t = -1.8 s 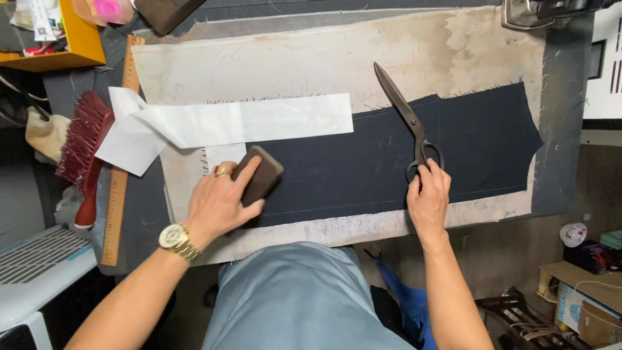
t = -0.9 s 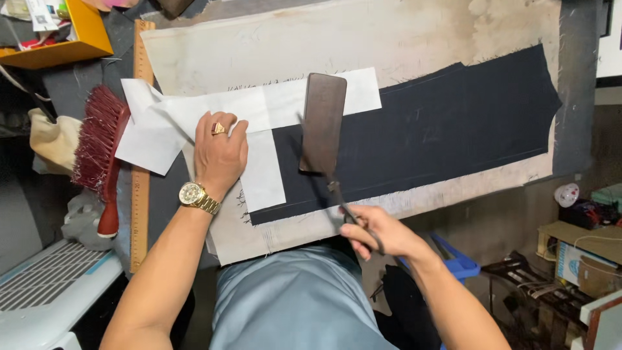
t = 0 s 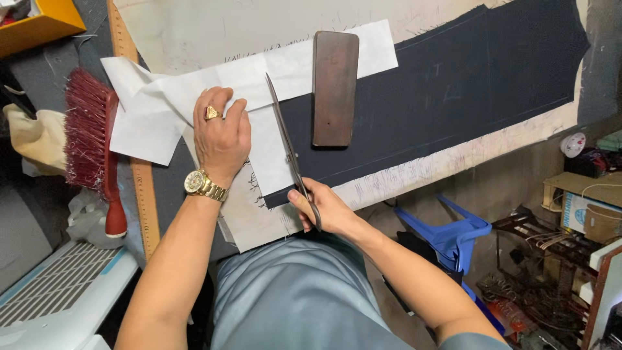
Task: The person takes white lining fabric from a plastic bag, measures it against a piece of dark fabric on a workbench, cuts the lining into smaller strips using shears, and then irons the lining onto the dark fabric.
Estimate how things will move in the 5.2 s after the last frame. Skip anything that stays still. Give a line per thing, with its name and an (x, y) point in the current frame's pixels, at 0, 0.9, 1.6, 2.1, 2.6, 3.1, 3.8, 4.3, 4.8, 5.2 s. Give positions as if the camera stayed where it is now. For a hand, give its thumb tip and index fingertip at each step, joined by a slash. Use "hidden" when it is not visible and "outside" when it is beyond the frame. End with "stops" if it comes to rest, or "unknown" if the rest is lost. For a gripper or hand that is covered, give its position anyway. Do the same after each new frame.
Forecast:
large metal tailor shears: (293, 158) (287, 143) (310, 140) (276, 136) (204, 162) (313, 143) (392, 119) (415, 116) (442, 90) (466, 65)
flat brown rectangular weight: (334, 89) (334, 89) (334, 89) (334, 89) (334, 89) (334, 89) (334, 89) (334, 89) (334, 89) (316, 78)
crumpled white lining fabric: (154, 109) (160, 106) (163, 107) (256, 256) (76, 259) hidden hidden hidden hidden hidden
left hand: (243, 108)/(243, 102) (242, 107)/(242, 101) (177, 107)/(154, 69) (268, 223)/(265, 224) (88, 256)/(73, 242) (120, 172)/(123, 170) (99, 214)/(100, 217) (111, 205)/(115, 204) (168, 188)/(163, 180) (351, 85)/(326, 65)
right hand: (290, 194)/(291, 196) (283, 178)/(285, 184) (312, 182)/(313, 181) (282, 221)/(283, 181) (219, 235)/(215, 201) (286, 186)/(297, 180) (356, 159)/(368, 151) (379, 154)/(388, 148) (441, 131)/(442, 128) (494, 96)/(482, 92)

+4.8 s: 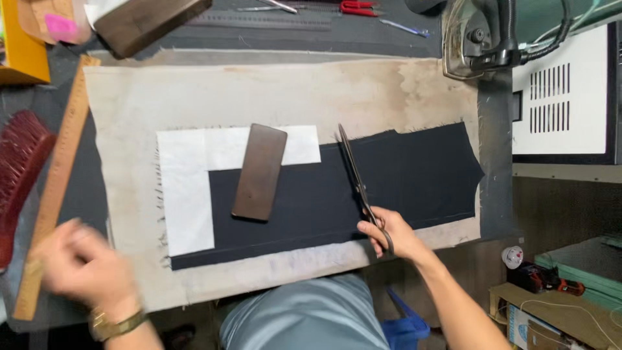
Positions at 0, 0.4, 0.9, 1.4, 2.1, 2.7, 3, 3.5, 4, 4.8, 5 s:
large metal tailor shears: (362, 191) (383, 174) (372, 163) (385, 164) (380, 155) (376, 147) (370, 145) (371, 145) (372, 179) (321, 189) (319, 189)
flat brown rectangular weight: (259, 172) (256, 160) (223, 182) stops
left hand: (78, 234)/(77, 225) (283, 172)/(261, 153) (262, 169)/(250, 160) (319, 154)/(305, 144) (308, 149)/(305, 148) (307, 151)/(306, 148) (308, 152)/(307, 149) (308, 152)/(307, 150) (301, 151)/(303, 146) stops
right hand: (357, 224)/(361, 222) (401, 203)/(397, 197) (394, 186)/(389, 180) (405, 178)/(412, 187) (409, 174)/(401, 169) (407, 166)/(394, 155) (402, 166)/(391, 153) (400, 165)/(397, 154) (395, 196)/(397, 206) (319, 222)/(321, 220) (314, 220)/(318, 219)

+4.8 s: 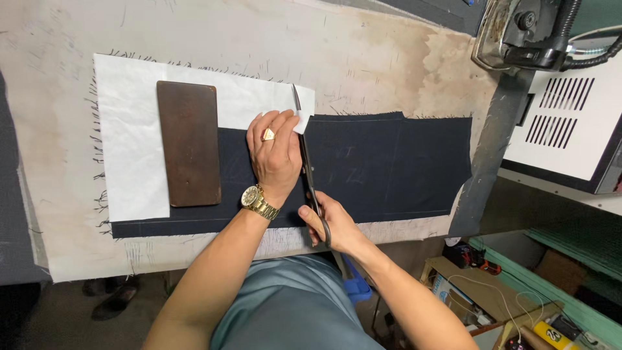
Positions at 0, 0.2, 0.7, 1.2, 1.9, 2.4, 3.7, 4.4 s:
large metal tailor shears: (308, 170) (306, 169) (306, 169) (360, 170) (383, 53) (378, 62) stops
flat brown rectangular weight: (190, 144) (190, 144) (190, 144) (190, 144) (190, 144) (187, 142) outside outside
long white lining strip: (236, 100) (237, 101) (238, 101) (354, 124) stops
small white lining scrap: hidden hidden (317, 96) (317, 96) (193, 295) hidden hidden hidden
left hand: (293, 127)/(298, 119) (293, 128)/(298, 119) (295, 127)/(299, 119) (333, 109)/(315, 90) (197, 319)/(200, 321) (220, 186)/(176, 175) (162, 185)/(139, 193) (122, 190)/(123, 202)
right hand: (300, 208)/(301, 203) (295, 207)/(298, 202) (295, 206)/(296, 203) (353, 204)/(344, 197) (391, 104)/(399, 94) (331, 111)/(341, 91) (176, 151)/(198, 132) (143, 154)/(178, 135)

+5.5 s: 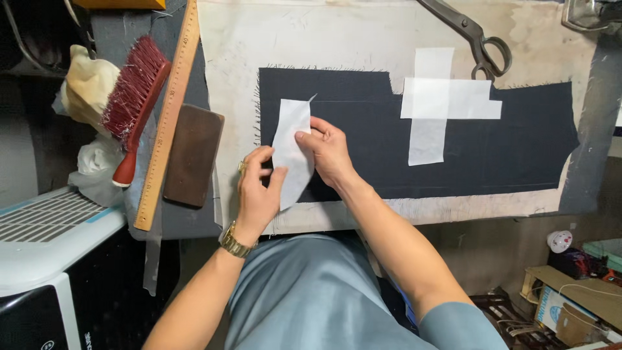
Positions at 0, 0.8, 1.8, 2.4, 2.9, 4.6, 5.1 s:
steam iron with black handle: (593, 14) (593, 14) (593, 14) (593, 14) (593, 14) (593, 14) outside
short white lining strip: (293, 153) (279, 124) (281, 123) (280, 125) (280, 124) hidden hidden
left hand: (286, 167)/(274, 151) (270, 174)/(257, 154) (271, 146)/(267, 117) stops
right hand: (296, 134)/(300, 120) (291, 83)/(296, 57) (290, 162)/(308, 145) (296, 165)/(305, 152) (298, 149)/(304, 132) outside outside

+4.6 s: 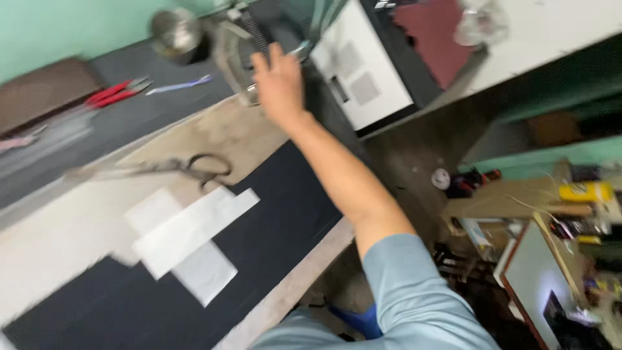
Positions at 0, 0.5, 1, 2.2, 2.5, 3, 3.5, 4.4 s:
steam iron with black handle: (245, 53) (257, 69) (244, 239) outside outside outside outside outside
right hand: (256, 75)/(257, 60) (265, 65)/(266, 30) (233, 227)/(239, 210) outside outside outside outside outside

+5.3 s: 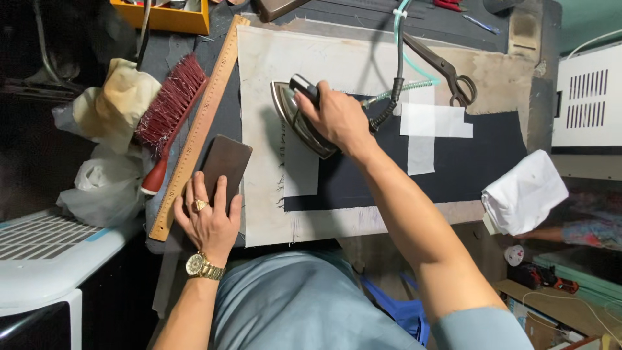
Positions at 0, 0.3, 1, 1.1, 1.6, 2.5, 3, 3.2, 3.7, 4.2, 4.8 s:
steam iron with black handle: (306, 117) (308, 92) (306, 174) (306, 184) (310, 216) (306, 106) (306, 110) (306, 104) (307, 108) (308, 111) (304, 136)
left hand: (239, 193)/(223, 178) (236, 191)/(222, 183) (228, 200)/(219, 186) (227, 201)/(219, 186) (228, 201)/(219, 187) (228, 200)/(220, 187) (227, 199)/(219, 186) (227, 199)/(219, 186) (227, 198)/(219, 187) (227, 197)/(219, 186) (229, 203)/(227, 190)
right hand: (299, 100)/(322, 101) (297, 63)/(322, 74) (293, 161)/(316, 163) (294, 173)/(316, 173) (294, 224)/(314, 215) (294, 78)/(320, 84) (295, 82)/(322, 93) (295, 75)/(321, 85) (297, 79)/(311, 87) (297, 79)/(317, 88) (293, 108)/(315, 115)

